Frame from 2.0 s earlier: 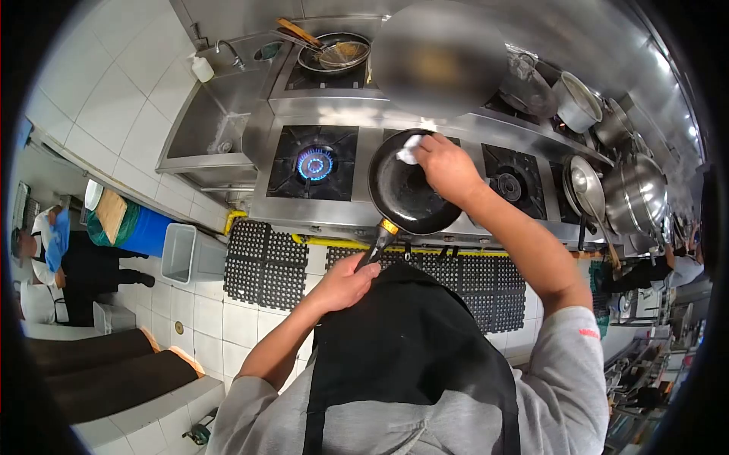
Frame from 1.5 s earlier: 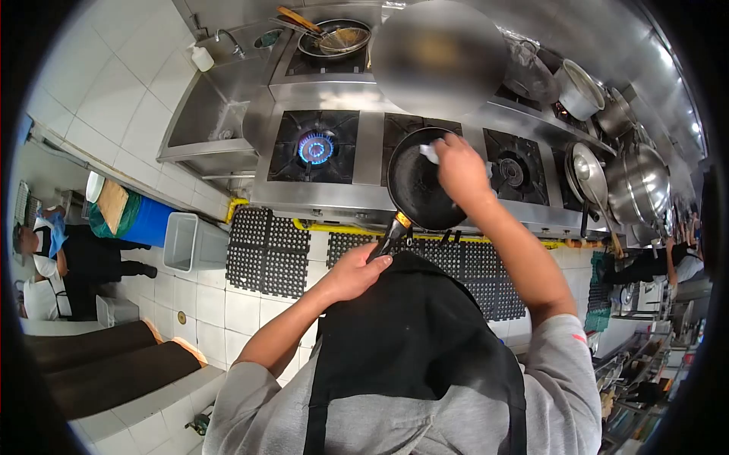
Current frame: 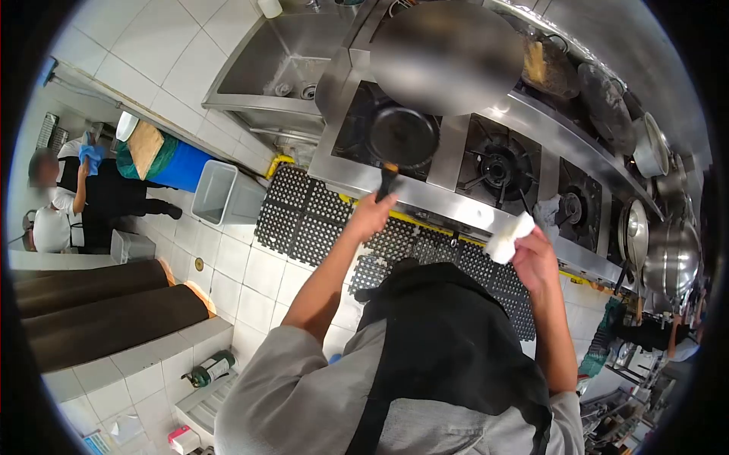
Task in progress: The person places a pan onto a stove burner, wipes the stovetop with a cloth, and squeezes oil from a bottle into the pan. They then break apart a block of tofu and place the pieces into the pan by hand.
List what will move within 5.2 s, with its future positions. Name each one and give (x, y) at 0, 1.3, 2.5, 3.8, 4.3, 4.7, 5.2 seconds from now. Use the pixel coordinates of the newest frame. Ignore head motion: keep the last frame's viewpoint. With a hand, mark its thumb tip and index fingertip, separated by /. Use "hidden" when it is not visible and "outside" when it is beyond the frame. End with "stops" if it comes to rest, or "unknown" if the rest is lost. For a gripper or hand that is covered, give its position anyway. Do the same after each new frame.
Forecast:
small black frying pan: (403, 136) (391, 123) hidden hidden hidden hidden hidden
white paper towel: (509, 238) (505, 371) (307, 408) hidden hidden hidden hidden
left hand: (396, 195)/(389, 206) (367, 165)/(371, 180) (484, 276)/(477, 274) (467, 284)/(459, 283) (506, 292)/(502, 289) (506, 266)/(501, 268) (549, 289)/(547, 284)
right hand: (520, 238)/(515, 218) (502, 379)/(506, 373) (309, 408)/(302, 406) (515, 445)/(511, 442) (541, 411)/(539, 408) (562, 432)/(559, 430) outside

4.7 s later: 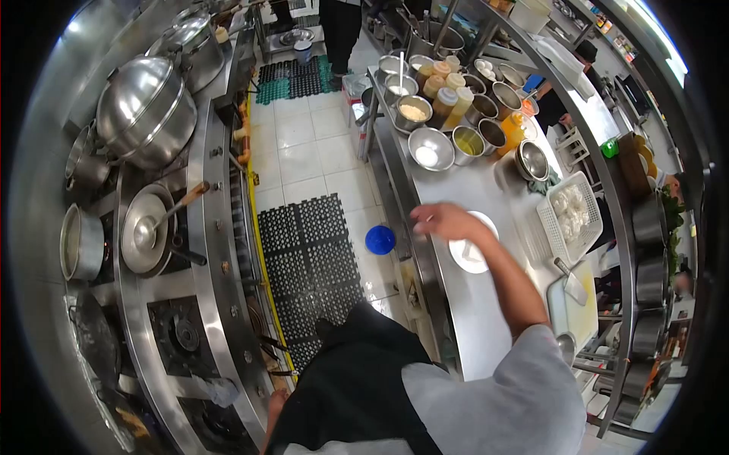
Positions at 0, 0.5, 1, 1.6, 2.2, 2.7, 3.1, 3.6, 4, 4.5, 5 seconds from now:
squeeze bottle of yellow oil: (459, 107) (459, 107) (485, 100) (264, 374) outside outside outside outside outside outside outside
left hand: (278, 387)/(283, 387) (263, 364)/(262, 362) (282, 363)/(278, 365) (288, 420)/(266, 407) outside outside (395, 452)/(398, 445) outside outside/(398, 454) outside outside
right hand: (419, 229)/(418, 224) (466, 105)/(477, 85) (478, 106)/(489, 91) (272, 379)/(240, 362) outside outside outside outside outside outside outside

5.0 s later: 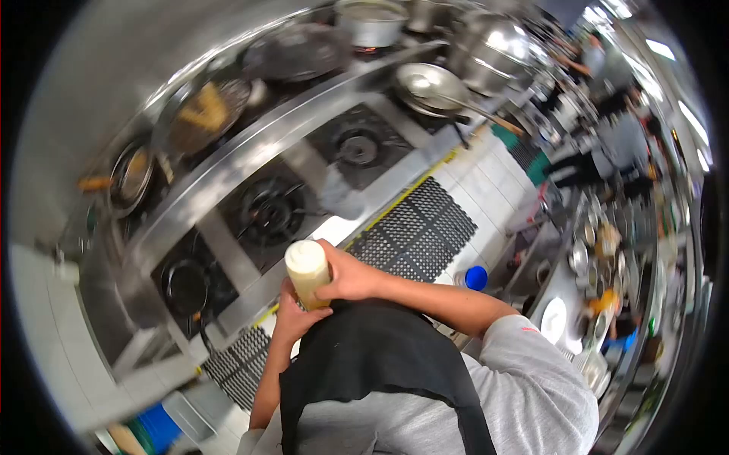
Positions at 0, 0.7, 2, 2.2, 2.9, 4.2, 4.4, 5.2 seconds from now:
squeeze bottle of yellow oil: (309, 275) (536, 279) (602, 259) (602, 259) (602, 259) hidden hidden hidden
white block of tofu: (555, 321) (555, 321) (555, 321) (557, 322) (564, 325) (311, 290) (285, 298) (276, 373)
left hand: (330, 309)/(305, 273) (537, 293)/(553, 265) (471, 216)/(465, 219) (457, 231)/(450, 233) (424, 255)/(418, 257) (266, 274)/(305, 260) (238, 305)/(279, 276) (240, 397)/(251, 347)
right hand: (317, 293)/(304, 252) (567, 285)/(579, 273) (582, 294)/(587, 292) (558, 322)/(570, 303) (569, 318)/(568, 318) (311, 272)/(306, 264) (285, 273)/(280, 271) (339, 249)/(347, 237)

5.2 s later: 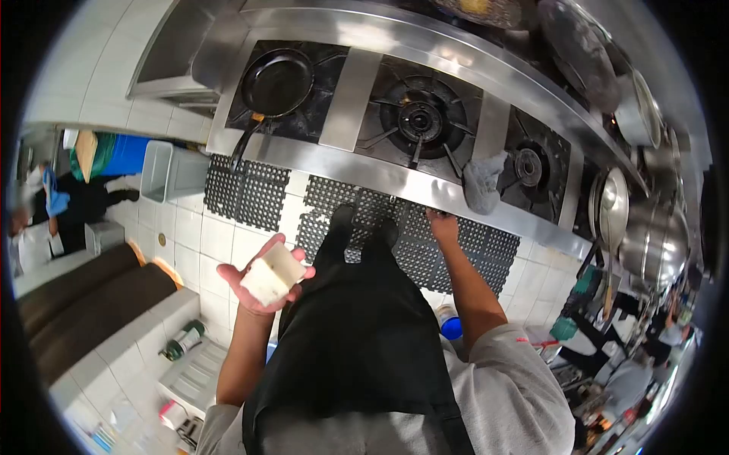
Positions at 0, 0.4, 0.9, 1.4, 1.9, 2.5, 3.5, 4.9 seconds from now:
white block of tofu: (272, 274) (276, 293) (254, 284) (196, 259) (166, 222) (163, 224) (159, 219) hidden
left hand: (213, 266)/(279, 235) (226, 290)/(281, 259) (205, 281)/(259, 249) (157, 255)/(204, 229) (138, 229)/(170, 195) (136, 245)/(162, 203) (135, 231)/(158, 194) unknown
right hand: (429, 210)/(443, 208) (434, 204)/(441, 203) (435, 206)/(441, 207) (435, 218)/(438, 209) (341, 193)/(342, 186) outside unknown

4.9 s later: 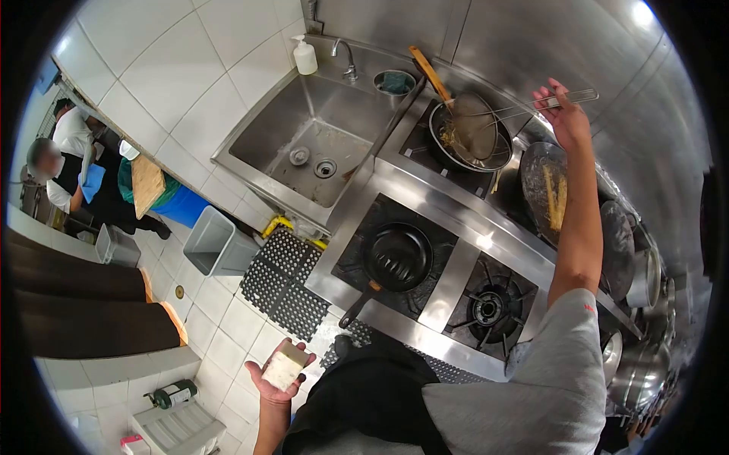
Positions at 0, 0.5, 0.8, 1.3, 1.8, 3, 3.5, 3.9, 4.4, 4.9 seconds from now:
mesh strainer with metal handle: (474, 125) (481, 134) (465, 141) (465, 123) (465, 123) (584, 191) (584, 198) (576, 215) (565, 213) (575, 185)
right hand: (558, 88)/(547, 81) (548, 158)/(538, 153) (511, 190)/(507, 173) (513, 205)/(511, 207) (505, 200)/(501, 202) (565, 267)/(571, 262) (563, 273)/(568, 273) (563, 301)/(567, 294) (561, 310)/(566, 301) (585, 263)/(587, 258)

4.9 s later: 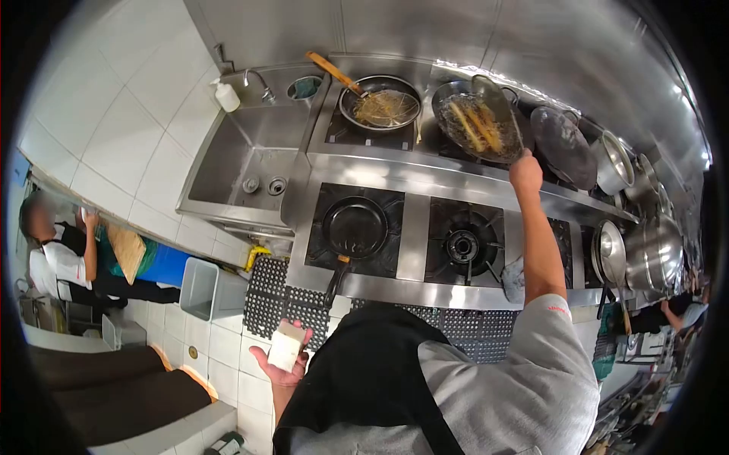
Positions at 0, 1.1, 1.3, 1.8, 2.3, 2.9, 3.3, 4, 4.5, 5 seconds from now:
white block of tofu: (286, 345) (289, 373) (289, 377) (281, 376) (278, 380) (277, 386) (281, 394) (290, 403) stops
mesh strainer with metal handle: (491, 104) (393, 99) stops
left hand: (245, 348)/(282, 321) (256, 385)/(280, 355) (258, 389)/(280, 360) (254, 388)/(274, 359) (253, 392)/(272, 364) (253, 398)/(270, 369) (258, 407)/(274, 378) (270, 418)/(283, 389) stops
right hand: (522, 159)/(524, 156) (347, 201)/(347, 223) (334, 294)/(339, 303) (374, 286)/(384, 291) (392, 279)/(404, 273) (387, 276)/(397, 259) (351, 313)/(364, 312) (350, 289)/(360, 292) stops

